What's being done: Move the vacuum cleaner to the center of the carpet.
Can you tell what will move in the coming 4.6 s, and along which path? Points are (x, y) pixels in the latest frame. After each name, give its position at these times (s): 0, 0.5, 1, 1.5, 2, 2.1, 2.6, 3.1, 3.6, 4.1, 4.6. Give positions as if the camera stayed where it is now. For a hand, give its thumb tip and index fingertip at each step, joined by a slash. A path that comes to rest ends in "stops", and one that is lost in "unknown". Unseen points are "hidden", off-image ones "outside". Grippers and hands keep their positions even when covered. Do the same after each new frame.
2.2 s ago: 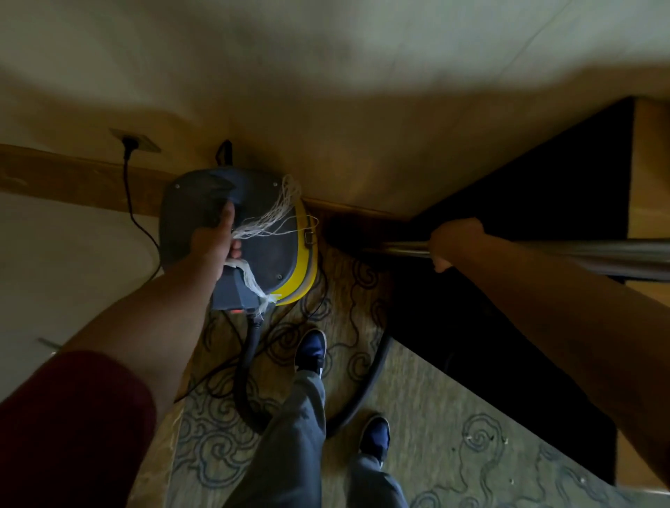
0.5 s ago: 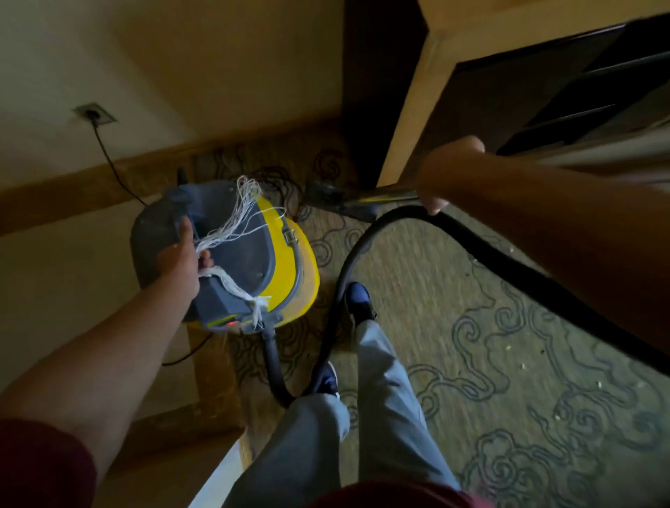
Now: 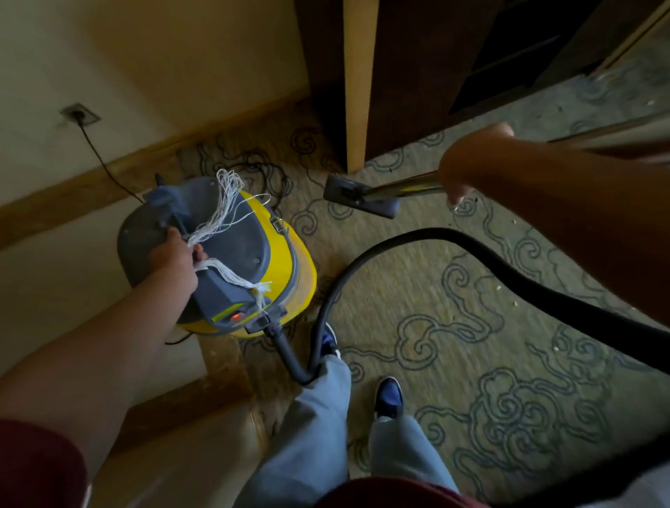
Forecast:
yellow and grey vacuum canister: (217, 259) (241, 263) (261, 251) (265, 245) (272, 248) (273, 247) (269, 236) stops
metal vacuum wand with floor nozzle: hidden (492, 240) (442, 235) (423, 234) (425, 239) (430, 243) (463, 302) (438, 289) (411, 274) (448, 285) (547, 346)
left hand: (174, 226)/(192, 242) (204, 241)/(222, 259) (240, 217)/(257, 231) (249, 217)/(270, 225) (272, 230)/(277, 237) (273, 235)/(276, 241) (302, 295)/(291, 287) (308, 287)/(293, 248) (304, 293)/(297, 253) (315, 290)/(302, 257) (480, 305)/(453, 294)

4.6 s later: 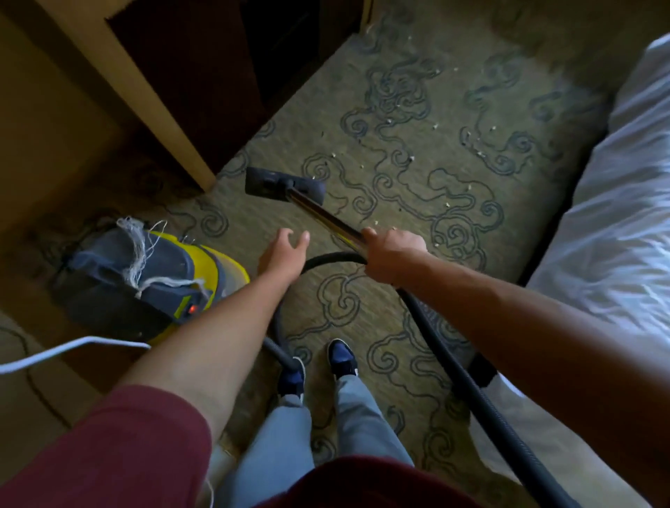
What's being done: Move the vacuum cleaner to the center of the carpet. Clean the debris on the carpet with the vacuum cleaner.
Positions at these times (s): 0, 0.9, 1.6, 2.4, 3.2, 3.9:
metal vacuum wand with floor nozzle: (351, 235) (493, 368) (474, 288) (436, 308) (444, 298) (486, 186)
left hand: (307, 234)/(292, 238) (505, 386)/(500, 395) (486, 315)/(472, 316) (444, 292)/(434, 293) (456, 276)/(445, 288) (495, 174)/(483, 186)
right hand: (374, 256)/(365, 228) (497, 424)/(510, 388) (471, 332)/(482, 321) (440, 321)/(447, 325) (440, 305)/(441, 310) (484, 177)/(484, 186)

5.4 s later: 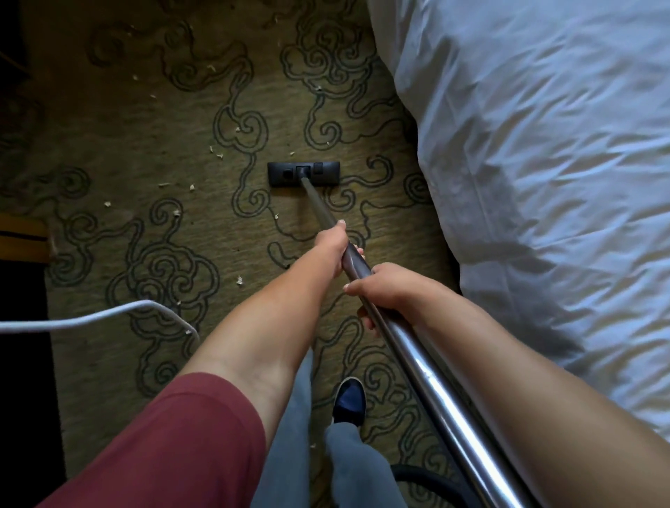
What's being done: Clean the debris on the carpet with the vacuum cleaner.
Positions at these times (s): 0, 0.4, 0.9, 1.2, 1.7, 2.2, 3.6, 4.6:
metal vacuum wand with floor nozzle: (356, 264) (328, 169) (308, 72) (310, 17) outside outside (327, 83) (412, 214)
left hand: (346, 222)/(348, 237) (323, 136)/(326, 155) (305, 54)/(310, 77) (306, 3)/(309, 22) outside outside (325, 63)/(326, 89) (391, 178)/(392, 201)
right hand: (344, 288)/(358, 290) (311, 172)/(326, 182) (288, 56)/(304, 71) outside/(308, 8) outside outside (312, 66)/(329, 80) (418, 222)/(432, 221)

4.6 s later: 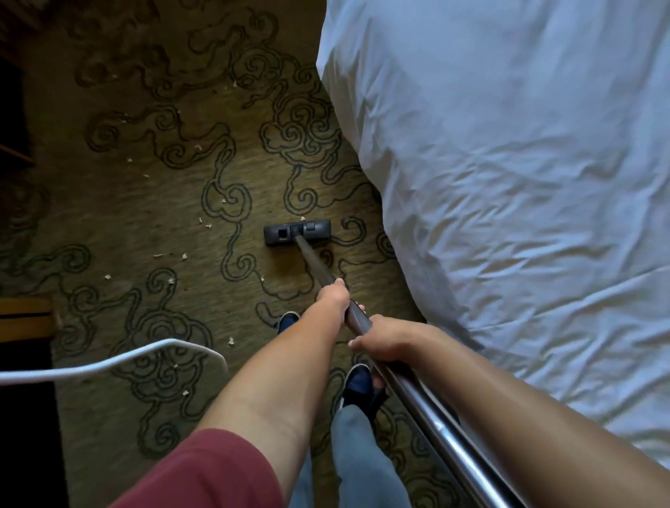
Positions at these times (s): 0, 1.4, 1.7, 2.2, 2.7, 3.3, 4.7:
metal vacuum wand with floor nozzle: (357, 318) (339, 258) (358, 303) (377, 335) (338, 251) (294, 170) (344, 270)
left hand: (344, 279)/(348, 295) (337, 230)/(338, 246) (354, 270)/(352, 283) (370, 298)/(366, 310) (334, 220)/(332, 236) (297, 154)/(298, 166) (338, 237)/(339, 254)
right hand: (352, 343)/(368, 333) (334, 272)/(350, 269) (356, 324)/(368, 314) (379, 362)/(389, 349) (334, 265)/(348, 264) (288, 174)/(302, 179) (342, 286)/(357, 281)

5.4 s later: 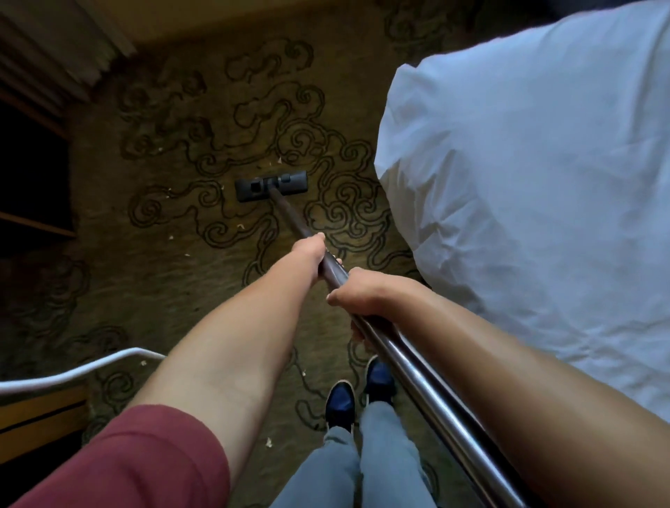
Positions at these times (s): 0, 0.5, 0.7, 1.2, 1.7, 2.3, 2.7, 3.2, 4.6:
metal vacuum wand with floor nozzle: (334, 272) (310, 152) (303, 127) (276, 111) (264, 122) (314, 202) (316, 207) (216, 134) (195, 163)
left hand: (326, 235)/(326, 249) (304, 134)/(304, 148) (298, 114)/(300, 128) (273, 98)/(278, 107) (267, 113)/(272, 122) (310, 188)/(315, 194) (309, 191)/(315, 198) (216, 124)/(222, 132) (201, 160)/(210, 170)
right hand: (338, 299)/(352, 298) (317, 153)/(329, 164) (309, 122)/(318, 132) (271, 110)/(278, 108) (260, 113)/(266, 93) (319, 200)/(317, 171) (326, 205)/(321, 173) (213, 126)/(216, 102) (186, 149)/(190, 133)

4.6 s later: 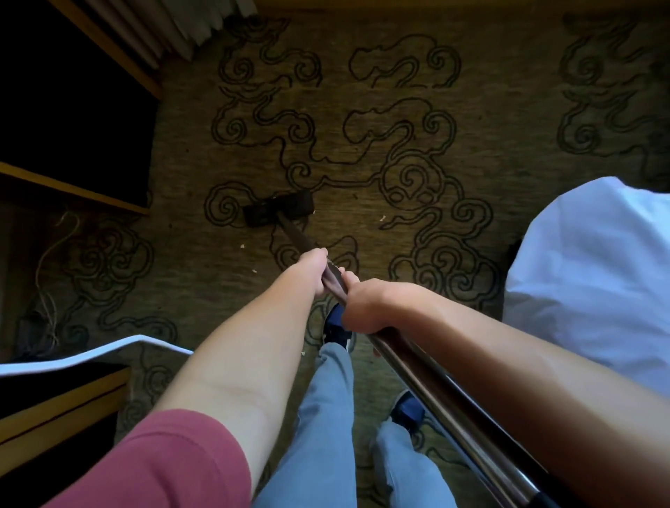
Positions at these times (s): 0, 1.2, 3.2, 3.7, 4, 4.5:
metal vacuum wand with floor nozzle: (334, 282) (403, 315) (503, 435) (394, 257) (357, 225) (358, 273)
left hand: (331, 252)/(337, 265) (388, 266)/(396, 282) (474, 368)/(484, 382) (381, 222)/(389, 236) (351, 198)/(359, 210) (353, 241)/(360, 254)
right hand: (348, 312)/(348, 264) (429, 362)/(431, 303) outside/(547, 438) (417, 301)/(416, 240) (376, 253)/(377, 205) (374, 310)/(374, 252)

